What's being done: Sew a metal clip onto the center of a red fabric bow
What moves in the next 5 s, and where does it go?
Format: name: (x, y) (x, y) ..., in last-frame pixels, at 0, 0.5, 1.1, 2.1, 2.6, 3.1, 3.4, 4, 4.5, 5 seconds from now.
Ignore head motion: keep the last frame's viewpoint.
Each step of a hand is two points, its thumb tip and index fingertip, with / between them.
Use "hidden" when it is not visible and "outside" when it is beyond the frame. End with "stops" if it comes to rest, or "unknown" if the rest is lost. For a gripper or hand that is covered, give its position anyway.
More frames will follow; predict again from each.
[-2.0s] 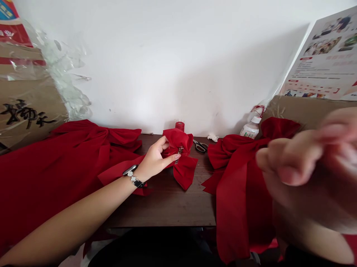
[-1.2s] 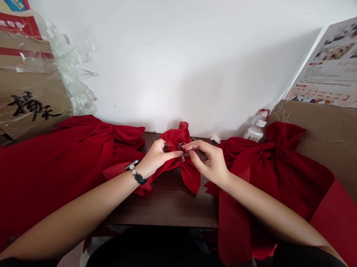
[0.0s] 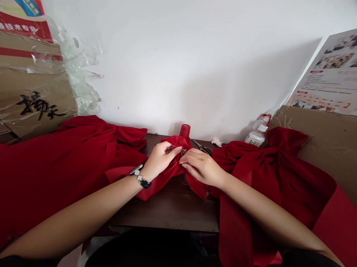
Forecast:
metal clip: (183, 154) (184, 150) (184, 152) (183, 153) (185, 156) (189, 154) (190, 156) (187, 163) (184, 159) (183, 159)
left hand: (185, 147)/(178, 155) (182, 145)/(177, 153) (183, 146)/(182, 150) (181, 147)/(174, 153) (181, 148)/(175, 153) (177, 147)/(181, 147) (180, 151)/(183, 150) (180, 153)/(182, 151) (178, 146)/(175, 147) (177, 146)/(175, 146)
right hand: (184, 165)/(180, 167) (188, 159)/(183, 160) (188, 162)/(185, 165) (187, 162)/(183, 167) (188, 160)/(183, 162) (189, 155)/(188, 150) (190, 157)/(190, 153) (191, 164)/(187, 157) (203, 190)/(197, 181) (199, 179)/(191, 175)

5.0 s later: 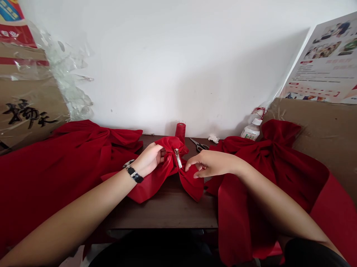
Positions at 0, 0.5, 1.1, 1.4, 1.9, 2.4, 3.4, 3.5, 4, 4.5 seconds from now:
red fabric bow: (172, 159) (172, 159) (174, 162) (176, 164) (179, 165) (179, 167) (182, 171) (182, 171) (182, 170) (181, 165)
metal clip: (178, 158) (178, 159) (180, 162) (182, 165) (185, 169) (185, 171) (189, 176) (189, 177) (190, 175) (190, 168)
left hand: (171, 145)/(170, 146) (171, 145)/(169, 145) (174, 149)/(173, 149) (175, 151)/(175, 151) (179, 152)/(180, 153) (178, 157)/(175, 156) (183, 158)/(183, 160) (184, 158)/(184, 160) (182, 158)/(182, 158) (178, 153)/(184, 153)
right hand: (195, 177)/(187, 173) (194, 184)/(190, 182) (198, 166)/(185, 157) (196, 152)/(185, 135) (196, 158)/(182, 132) (205, 164)/(200, 158) (203, 156)/(203, 153) (205, 151)/(201, 148) (207, 141)/(205, 143) (190, 169)/(185, 129)

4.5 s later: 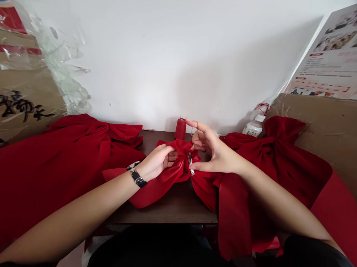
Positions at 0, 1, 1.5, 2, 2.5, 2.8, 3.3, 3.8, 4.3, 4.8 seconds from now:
red fabric bow: (182, 162) (186, 157) (185, 158) (184, 160) (185, 158) (186, 160) (188, 146) (186, 150) (178, 150) (177, 146)
metal clip: (191, 164) (196, 157) (195, 159) (194, 163) (193, 159) (194, 162) (197, 146) (193, 155) (188, 148) (185, 143)
needle with thread: (196, 131) (212, 121) (211, 123) (201, 127) (205, 135) (204, 140) (174, 138) (167, 133) (147, 119) (148, 118)
left hand: (179, 149)/(185, 149) (177, 142)/(176, 143) (177, 142)/(177, 142) (177, 144)/(178, 144) (178, 146)/(180, 145) (181, 150)/(180, 150) (174, 138)/(170, 142) (165, 128)/(162, 131) (142, 109)/(141, 114) (142, 110)/(141, 114)
right hand: (191, 165)/(187, 124) (199, 154)/(207, 103) (203, 151)/(207, 106) (200, 162)/(195, 114) (210, 140)/(208, 138) (210, 140)/(206, 141) (217, 118)/(214, 117) (203, 136)/(198, 131) (185, 155)/(194, 146) (188, 145)/(188, 133)

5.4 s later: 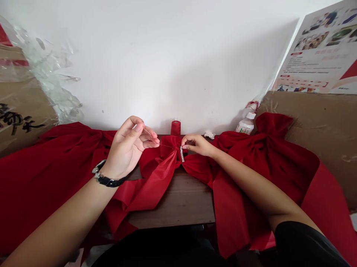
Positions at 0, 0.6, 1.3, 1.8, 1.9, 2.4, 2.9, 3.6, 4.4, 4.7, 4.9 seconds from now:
metal clip: (182, 154) (182, 161) (181, 161) (182, 156) (183, 155) (187, 153) (181, 148) (179, 144) (178, 147) stops
needle with thread: (147, 131) (149, 134) (103, 117) (112, 135) (112, 134) (170, 148) hidden hidden hidden hidden hidden
left hand: (145, 125)/(142, 130) (149, 128)/(145, 132) (96, 100)/(98, 112) (52, 92)/(64, 104) (60, 93)/(70, 106) (169, 149)/(172, 153) (170, 150)/(169, 151) (170, 147)/(169, 149) (170, 150)/(168, 151) (170, 150)/(164, 156) (169, 149)/(170, 151)
right hand: (182, 147)/(183, 148) (180, 151)/(182, 154) (180, 162)/(178, 157) (181, 156)/(183, 149) (182, 155)/(183, 148) (183, 153)/(183, 146) (182, 152)/(181, 145) (182, 148)/(178, 143) (181, 152)/(176, 147) stops

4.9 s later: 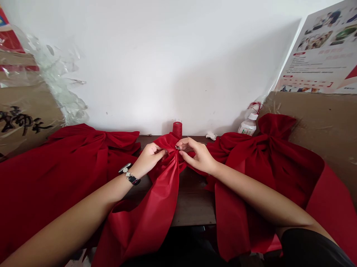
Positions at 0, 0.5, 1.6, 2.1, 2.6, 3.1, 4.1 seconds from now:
red fabric bow: (171, 156) (170, 157) (169, 158) (170, 158) (171, 155) (172, 155) (177, 147)
metal clip: (178, 148) (177, 150) (175, 152) (175, 154) (177, 150) (177, 149) (186, 139)
left hand: (170, 150)/(171, 151) (170, 152)/(174, 148) (172, 153)/(168, 145) (167, 153)/(170, 153) (165, 151)/(169, 149) (168, 152)/(171, 149) (172, 149)/(167, 161)
right hand: (182, 153)/(178, 147) (182, 154)/(177, 150) (180, 157)/(176, 152) (181, 157)/(177, 154) (180, 155)/(178, 149) (180, 154)/(180, 147) (186, 142)/(186, 140)

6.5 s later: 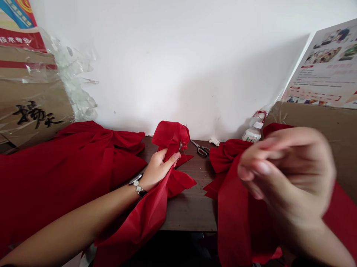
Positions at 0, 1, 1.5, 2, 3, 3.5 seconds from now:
red fabric bow: (174, 150) (175, 152) (176, 153) (175, 153) (178, 153) (173, 163)
metal clip: (180, 148) (185, 151) (186, 152) (186, 152) (187, 154) (181, 165)
left hand: (179, 153)/(174, 163) (181, 158)/(174, 166) (180, 160)/(170, 167) (178, 162)/(169, 168) (168, 150)/(164, 154) (174, 156)/(177, 154)
right hand: (240, 160)/(246, 155) (183, 169)/(181, 163) (183, 169)/(183, 163) (183, 168)/(181, 162) (183, 160)/(193, 153) (178, 174)/(185, 167)

